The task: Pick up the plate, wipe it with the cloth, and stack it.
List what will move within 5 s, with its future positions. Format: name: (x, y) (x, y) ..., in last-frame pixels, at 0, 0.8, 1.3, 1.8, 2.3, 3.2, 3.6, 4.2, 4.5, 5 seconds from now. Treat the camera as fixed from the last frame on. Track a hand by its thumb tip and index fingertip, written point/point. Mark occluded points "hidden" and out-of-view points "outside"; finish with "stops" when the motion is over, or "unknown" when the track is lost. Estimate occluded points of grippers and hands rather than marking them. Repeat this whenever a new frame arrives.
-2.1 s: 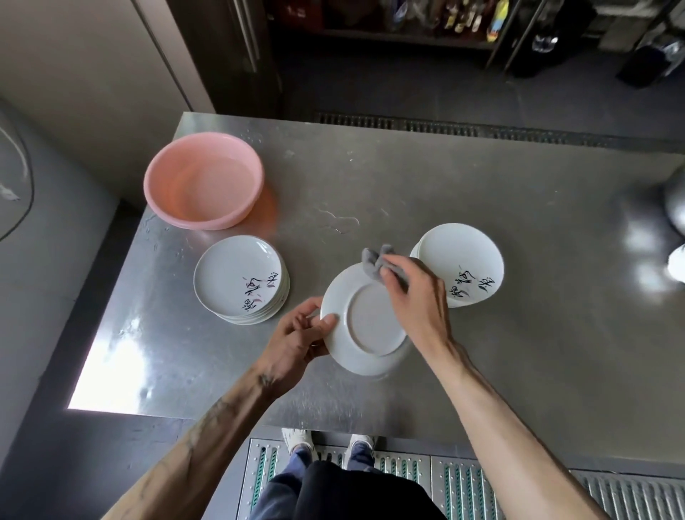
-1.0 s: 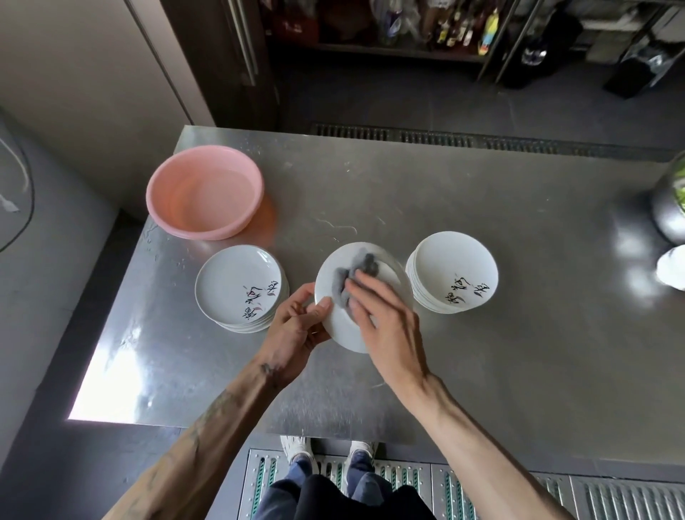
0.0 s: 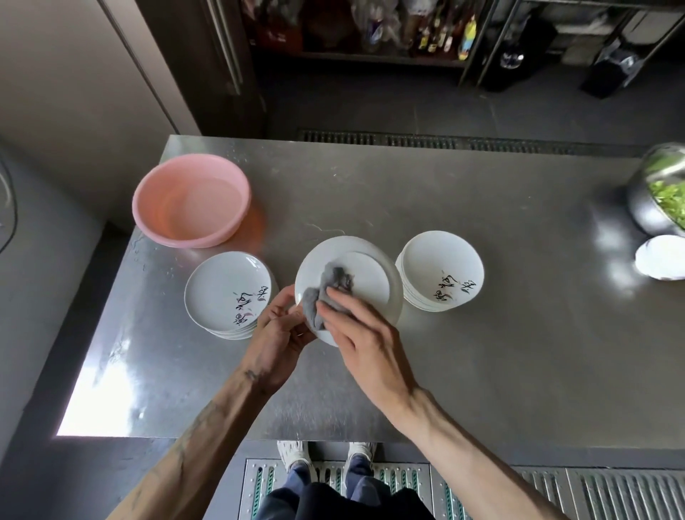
gray cloth: (325, 292) (344, 299) (380, 276) (341, 248) (367, 245) (359, 265) (411, 265) (446, 279) (460, 260) (488, 257)
white plate with calligraphy: (349, 289) (333, 284) (333, 282) (347, 302) (353, 300) (366, 283) (367, 289) (394, 290) (414, 279) (439, 265)
left hand: (312, 306)/(320, 289) (304, 298)/(310, 290) (296, 292)/(304, 281) (308, 301)/(318, 291) (317, 299)/(325, 289) (335, 284)/(343, 275) (333, 290)/(341, 281) (368, 290)/(377, 290) (394, 280)/(400, 275) (432, 292)/(398, 245)
right hand: (335, 321)/(324, 301) (352, 326)/(345, 304) (389, 298)/(388, 274) (360, 260)/(344, 245) (379, 256)/(370, 242) (368, 289)/(359, 271) (417, 280)/(411, 269) (434, 264)/(435, 268) (461, 268)/(464, 266) (484, 277)/(486, 267)

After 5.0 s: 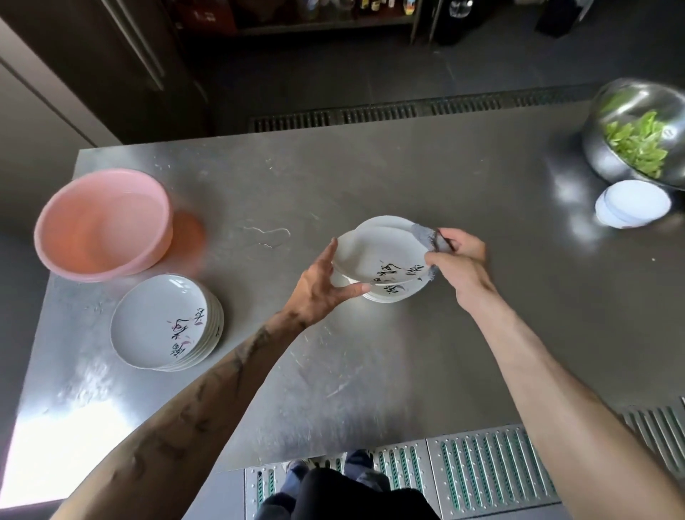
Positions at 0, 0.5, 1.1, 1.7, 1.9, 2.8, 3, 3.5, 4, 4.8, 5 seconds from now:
gray cloth: (430, 241) (425, 251) (418, 249) (300, 297) (291, 306) (306, 337) (296, 324) (264, 336) (278, 313) (306, 323) (293, 332)
white plate with calligraphy: (159, 321) (159, 321) (159, 321) (166, 318) (166, 318) (295, 349) (297, 345) (298, 342) stops
left hand: (371, 292)/(335, 242) (376, 293)/(342, 237) (379, 290)/(343, 240) (141, 345)/(118, 329) (142, 344)/(118, 333) (258, 363)/(261, 336) (280, 374)/(252, 331) (283, 382)/(252, 335) (283, 379)/(252, 330) stops
right hand: (428, 265)/(430, 252) (425, 271)/(422, 242) (429, 260)/(424, 242) (312, 305)/(301, 292) (303, 314)/(292, 299) (315, 357)/(310, 339) (297, 343)/(297, 331) (262, 356)/(259, 352) (276, 330)/(274, 324) (305, 345)/(301, 337) (293, 351)/(289, 343)

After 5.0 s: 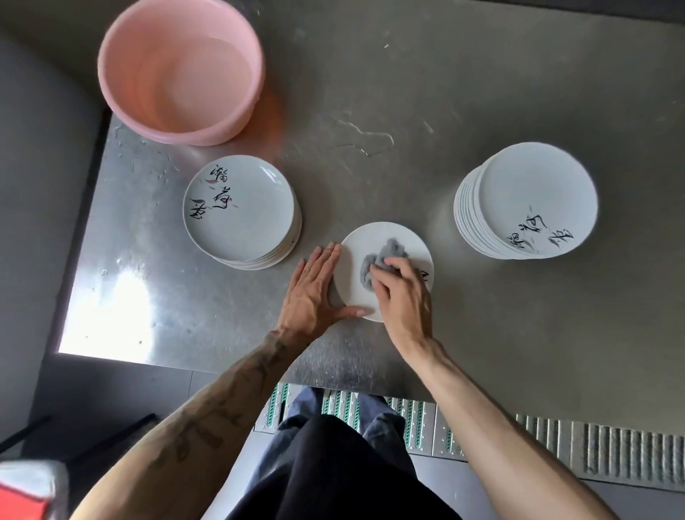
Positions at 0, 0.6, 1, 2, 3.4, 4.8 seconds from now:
gray cloth: (381, 263) (367, 282) (394, 293) (422, 277) (426, 283) (402, 238)
white plate with calligraphy: (384, 271) (384, 276) (388, 278) (393, 281) (395, 283) (427, 295)
left hand: (368, 309)/(335, 246) (365, 315)/(336, 247) (367, 316)/(341, 247) (368, 316)/(347, 247) (369, 318)/(349, 249) (400, 282)/(405, 256)
right hand: (377, 284)/(372, 273) (366, 307)/(359, 297) (399, 318)/(390, 308) (432, 309)/(418, 296) (424, 312)/(420, 300) (414, 264)/(402, 251)

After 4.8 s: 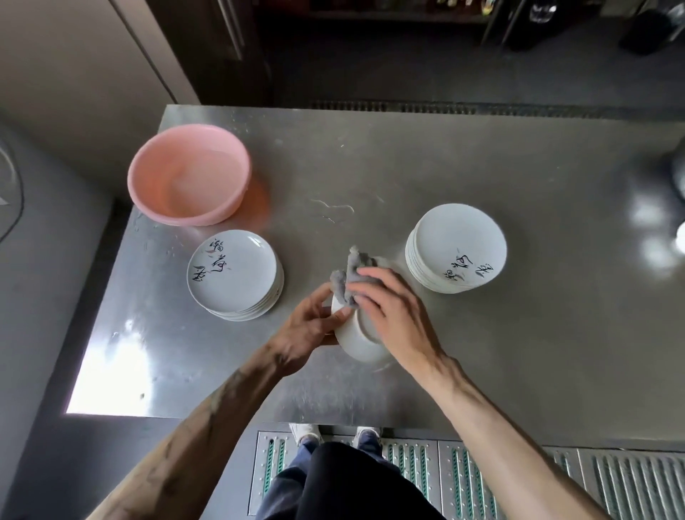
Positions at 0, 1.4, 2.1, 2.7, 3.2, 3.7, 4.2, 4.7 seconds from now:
gray cloth: (352, 276) (333, 259) (331, 268) (367, 276) (331, 291) (331, 293) (382, 249) (345, 237)
white plate with calligraphy: (368, 311) (354, 283) (346, 282) (337, 276) (339, 272) (327, 273) (332, 288) (342, 297)
left hand: (354, 308)/(358, 290) (321, 288)/(329, 267) (312, 288)/(321, 269) (308, 285)/(311, 264) (310, 286)/(313, 267) (301, 286)/(302, 270) (301, 293)/(306, 274) (310, 296)/(319, 277)
right hand: (363, 294)/(353, 285) (342, 289)/(328, 268) (345, 299)/(328, 277) (369, 302)/(362, 278) (344, 324)/(332, 302) (341, 325)/(331, 301) (394, 265)/(385, 244) (361, 248)/(346, 232)

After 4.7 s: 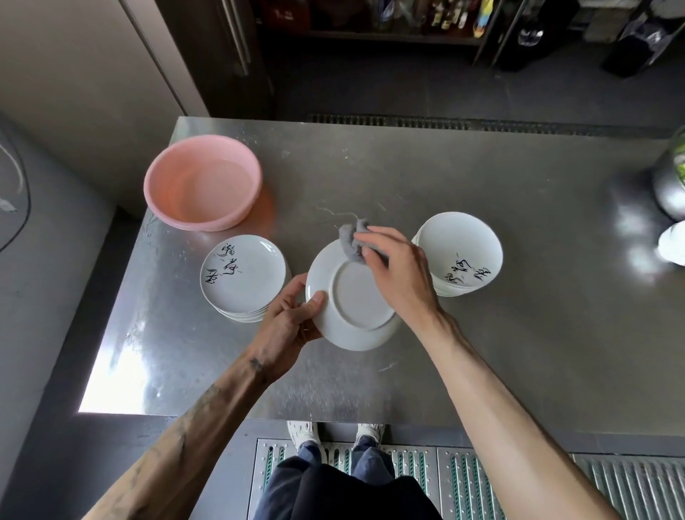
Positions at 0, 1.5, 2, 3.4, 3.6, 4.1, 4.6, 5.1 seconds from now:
gray cloth: (356, 240) (507, 239) (506, 249) (357, 290) (352, 293) (349, 304) (351, 291) (325, 305)
white plate with calligraphy: (356, 294) (453, 245) (460, 247) stops
white plate with calligraphy: (243, 273) (243, 273) (243, 273) (245, 276) (243, 278) (334, 315) (347, 316) (350, 315)
left hand: (325, 294)/(332, 277) (442, 274)/(418, 227) (450, 286)/(426, 222) (218, 293)/(209, 278) (211, 293)/(210, 281) (299, 322)/(302, 305) (339, 344)/(309, 299) (338, 342)/(310, 300)
right hand: (371, 250)/(358, 235) (498, 255)/(498, 237) (497, 265)/(502, 241) (366, 296)/(360, 277) (363, 299)/(357, 280) (358, 318)/(350, 301) (348, 311)/(346, 300) (327, 325)/(322, 317)

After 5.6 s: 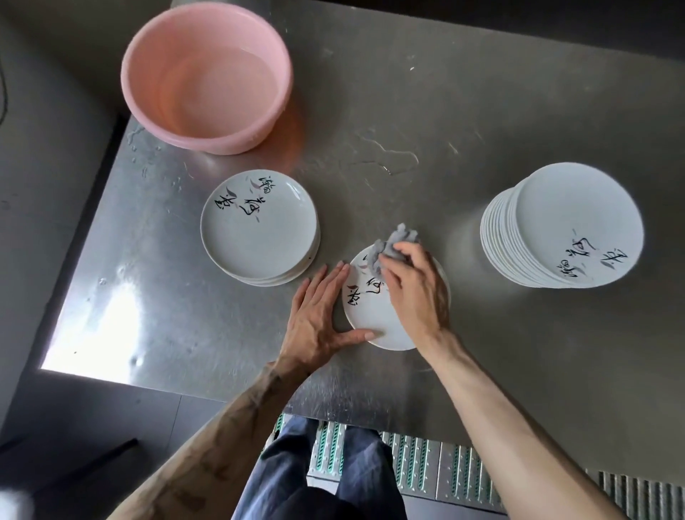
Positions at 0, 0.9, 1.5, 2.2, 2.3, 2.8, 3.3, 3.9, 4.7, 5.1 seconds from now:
gray cloth: (391, 248) (377, 274) (404, 314) (379, 281) (407, 261) (435, 268) (405, 323) (434, 334) (465, 328) (492, 261)
white plate with calligraphy: (396, 296) (401, 293) (404, 296) (408, 300) (408, 300) (410, 302) (416, 306) (428, 311) (453, 303) (478, 288)
left hand: (376, 333)/(345, 263) (379, 331)/(346, 268) (381, 335)/(349, 268) (382, 335)/(353, 269) (383, 334)/(353, 269) (381, 334)/(356, 269) (378, 332)/(358, 272) (382, 333)/(365, 275) (395, 324)/(404, 299) (414, 283)/(420, 284)
right hand: (387, 273)/(384, 265) (382, 300)/(373, 288) (409, 340)/(400, 329) (398, 314)/(377, 295) (421, 294)/(403, 276) (447, 299)/(434, 288) (409, 351)/(397, 340) (427, 363)/(424, 343) (465, 355)/(466, 333) (495, 283)/(494, 261)

